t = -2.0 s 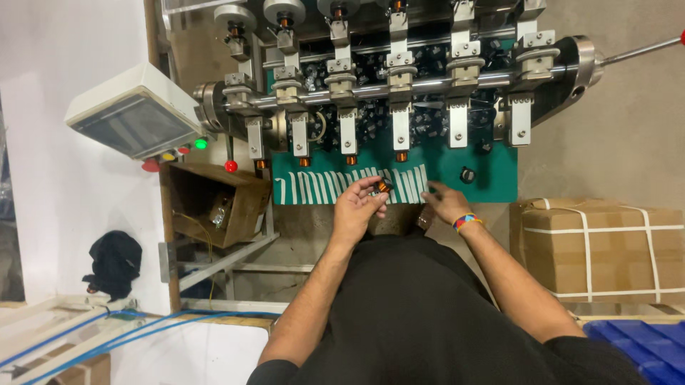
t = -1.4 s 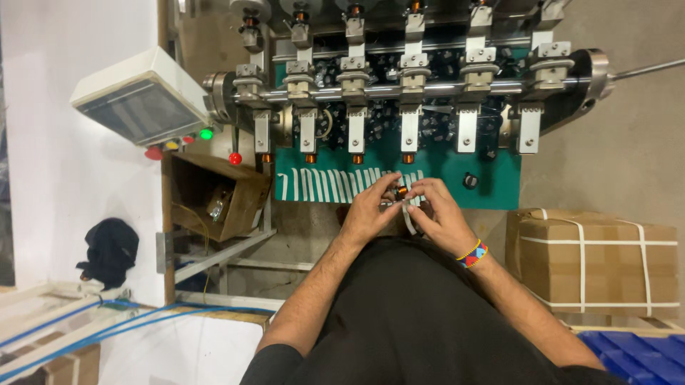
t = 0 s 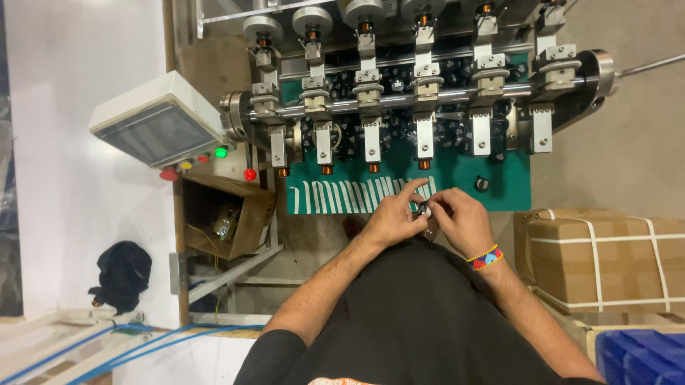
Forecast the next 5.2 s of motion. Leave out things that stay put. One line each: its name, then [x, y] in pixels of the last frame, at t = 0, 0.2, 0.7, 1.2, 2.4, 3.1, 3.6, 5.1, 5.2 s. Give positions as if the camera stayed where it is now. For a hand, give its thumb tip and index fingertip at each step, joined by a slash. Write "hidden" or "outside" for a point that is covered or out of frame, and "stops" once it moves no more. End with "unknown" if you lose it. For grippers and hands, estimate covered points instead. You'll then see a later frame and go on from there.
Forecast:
copper coil on black bobbin: [423, 209] [444, 221] [487, 181] stops
copper coil on black bobbin: [424, 165] [424, 165] [424, 165] [423, 166] [424, 195] [403, 206] [405, 207] [484, 203] [486, 189]
white tape strip: [432, 185] [432, 185] [432, 185] [432, 185] [432, 185] [429, 193] [411, 218] hidden hidden
left hand: [424, 219]/[424, 180] [442, 213]/[434, 194] [409, 160]/[414, 151] [413, 187]/[413, 187] [418, 203]/[417, 185] [408, 214]/[399, 195] [403, 215]/[406, 195] [382, 173]/[355, 164] [384, 169]/[365, 163]
right hand: [432, 204]/[433, 199] [446, 228]/[445, 209] [476, 186]/[485, 172] [424, 159]/[413, 171] [415, 224]/[413, 232] [426, 196]/[426, 193] [414, 222]/[414, 216] [476, 203]/[488, 193] [474, 193]/[488, 186]

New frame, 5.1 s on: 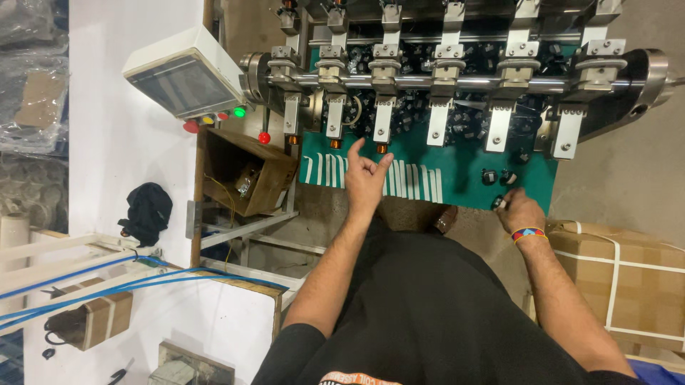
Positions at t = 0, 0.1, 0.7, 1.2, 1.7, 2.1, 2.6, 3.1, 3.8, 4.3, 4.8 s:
copper coil on black bobbin: [499, 203] [504, 189] stops
copper coil on black bobbin: [381, 148] [381, 148] [382, 163] [369, 174] [410, 189] [423, 187] [425, 180] [365, 187] [414, 194] [431, 202] [401, 195]
white tape strip: [439, 185] [439, 185] [439, 185] [439, 185] [439, 185] [439, 185] [439, 185] [439, 185] [421, 211] [442, 204] [408, 197]
left hand: [393, 155]/[368, 142] [396, 152]/[380, 143] [366, 199]/[363, 175] [380, 188]/[383, 165] [412, 197]/[414, 178] [425, 195]/[423, 176] [423, 189]/[422, 169] [367, 196]/[369, 179] [414, 204]/[425, 183] [418, 201]/[427, 193] [399, 208]/[403, 165]
right hand: [491, 202]/[506, 193] [490, 191]/[507, 187] [393, 162]/[385, 175] [396, 203]/[387, 213] [430, 202]/[428, 210] [443, 205]/[443, 214] [420, 209]/[421, 215] [436, 170]/[439, 163] [426, 196]/[434, 181] [445, 204]/[447, 198] [414, 190]/[414, 183]

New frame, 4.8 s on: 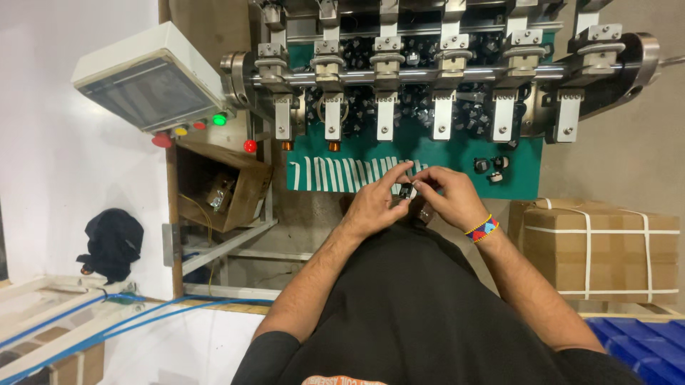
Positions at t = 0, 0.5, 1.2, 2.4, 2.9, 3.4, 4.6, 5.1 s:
copper coil on black bobbin: [407, 191] [398, 199] [466, 166] stops
copper coil on black bobbin: [334, 147] [334, 147] [334, 147] [367, 193] [389, 189] [395, 170] [398, 188] [413, 189]
white tape strip: [423, 175] [423, 175] [423, 175] [423, 175] [423, 175] [423, 175] [399, 204] [423, 191]
left hand: [407, 205]/[408, 160] [403, 202]/[397, 181] [309, 141]/[306, 141] [364, 203]/[375, 181] [394, 196]/[396, 176] [399, 178]/[394, 161] [394, 192]/[403, 171] [398, 187]/[409, 178]
right hand: [419, 186]/[417, 178] [404, 206]/[404, 193] [402, 184]/[401, 179] [384, 180]/[386, 210] [409, 173]/[407, 176] [414, 202]/[409, 204] [404, 201]/[421, 179] [429, 189]/[428, 183]

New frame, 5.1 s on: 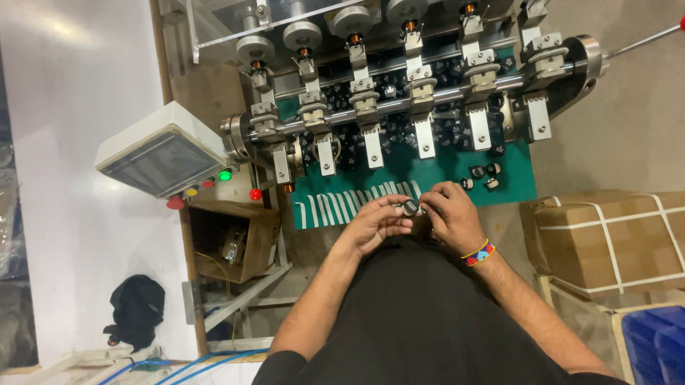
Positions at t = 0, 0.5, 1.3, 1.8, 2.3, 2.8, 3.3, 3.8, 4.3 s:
copper coil on black bobbin: [410, 207] [433, 203] [458, 183] [467, 181] stops
copper coil on black bobbin: [288, 187] [288, 187] [288, 187] [288, 187] [318, 223] [374, 189] [418, 191] [379, 211] [372, 204]
white tape strip: [421, 207] [435, 201] hidden hidden hidden hidden hidden hidden hidden
white tape strip: [415, 188] [415, 188] [415, 188] [415, 188] [415, 188] [415, 188] [415, 188] [415, 188] [384, 202]
left hand: [397, 208]/[406, 199] [431, 220]/[420, 181] [297, 171]/[279, 165] [296, 188]/[297, 189] [321, 233]/[315, 214] [380, 196]/[381, 178] [415, 200]/[410, 182] [382, 221]/[374, 204] [376, 218]/[375, 189]
right hand: [425, 205]/[423, 200] [441, 199]/[435, 188] [450, 183]/[456, 174] [323, 201]/[322, 189] [341, 208]/[344, 232] [402, 216]/[400, 225] [417, 218]/[422, 225] [408, 180]/[406, 169] [380, 207]/[381, 195]

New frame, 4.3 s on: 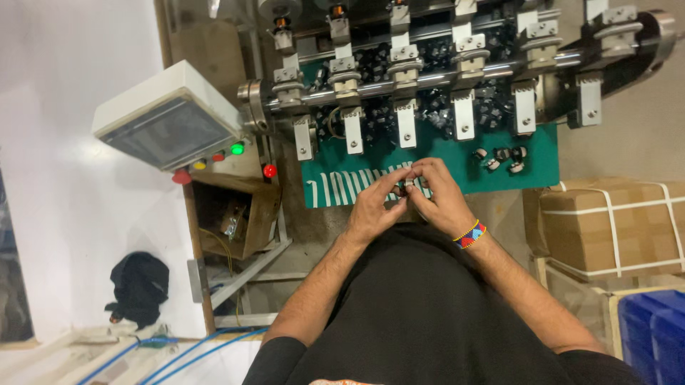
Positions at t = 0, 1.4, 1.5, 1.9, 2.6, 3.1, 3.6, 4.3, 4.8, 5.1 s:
copper coil on black bobbin: [407, 186] [479, 195] [474, 195] [501, 178] hidden hidden hidden [505, 166] stops
white tape strip: [413, 184] [468, 196] hidden hidden hidden hidden hidden hidden hidden hidden
handful of black bobbins: hidden hidden hidden hidden hidden hidden hidden [406, 185] [465, 189] [467, 192]
empty black bobbin: hidden hidden hidden hidden hidden hidden hidden [457, 167] [527, 159] [576, 138]
left hand: [404, 200]/[405, 169] [469, 206]/[461, 172] [467, 203]/[455, 181] [439, 162]/[405, 140] [430, 135]/[422, 123] [414, 117]/[419, 118] [406, 123]/[424, 131] [422, 154]/[433, 170] [483, 161]/[488, 178] [476, 169]/[488, 174]
right hand: [409, 189]/[410, 176] [484, 193]/[481, 182] [487, 211]/[481, 191] [489, 179]/[502, 169] [487, 245]/[486, 247] [478, 244]/[477, 244] [471, 235]/[468, 231] [443, 175]/[448, 166] [509, 173]/[509, 166] [561, 144]/[544, 141]

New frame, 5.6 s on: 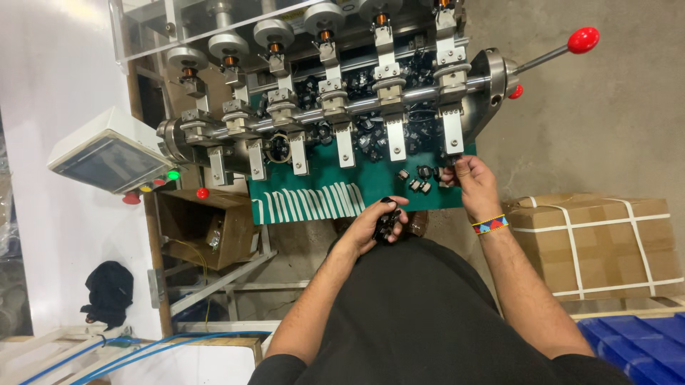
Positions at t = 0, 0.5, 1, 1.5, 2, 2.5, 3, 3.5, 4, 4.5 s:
handful of black bobbins: [386, 222] [379, 220] [358, 219] [360, 220] [359, 218] [347, 215] [336, 207] [312, 227] [309, 224] [288, 224]
empty black bobbin: hidden [393, 200] [361, 203] [403, 169] stops
empty black bobbin: hidden hidden hidden hidden [361, 199] [353, 188] [363, 171] [356, 174] stops
empty black bobbin: hidden hidden hidden hidden hidden hidden hidden [325, 211] [328, 180] [332, 179]
left hand: [393, 202]/[406, 200] [387, 186]/[403, 208] [367, 195]/[375, 207] [364, 209]/[370, 196] [355, 192]/[369, 194] [348, 191]/[357, 197] [338, 207]/[335, 196] [323, 197]/[328, 215] [311, 212]/[322, 203] [288, 199]/[304, 194]
right hand: [458, 158]/[450, 159] [399, 204]/[401, 187] [375, 210]/[376, 196] [409, 170]/[409, 165] [375, 208]/[376, 190] [366, 193]/[370, 183] [370, 177]/[373, 172] [330, 216]/[330, 204] [334, 187]/[336, 181] [307, 213]/[309, 204]

